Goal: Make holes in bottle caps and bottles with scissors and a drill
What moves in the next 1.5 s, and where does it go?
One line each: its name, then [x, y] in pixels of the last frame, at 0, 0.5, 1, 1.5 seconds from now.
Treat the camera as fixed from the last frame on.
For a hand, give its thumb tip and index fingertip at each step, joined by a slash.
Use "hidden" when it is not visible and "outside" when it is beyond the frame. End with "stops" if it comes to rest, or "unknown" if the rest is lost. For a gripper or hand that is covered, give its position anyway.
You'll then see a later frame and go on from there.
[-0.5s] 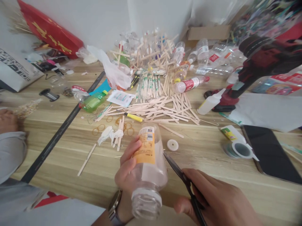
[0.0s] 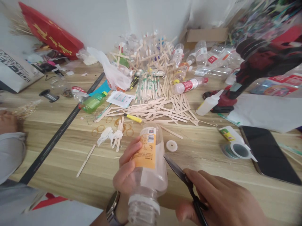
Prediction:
left hand: [152, 166]/[135, 164] [162, 168]/[137, 161] [167, 172]/[138, 157] [170, 175]/[139, 157]
right hand: [176, 205]/[183, 180] [184, 188]/[186, 177] [180, 190]/[186, 177] [182, 192]/[187, 174]

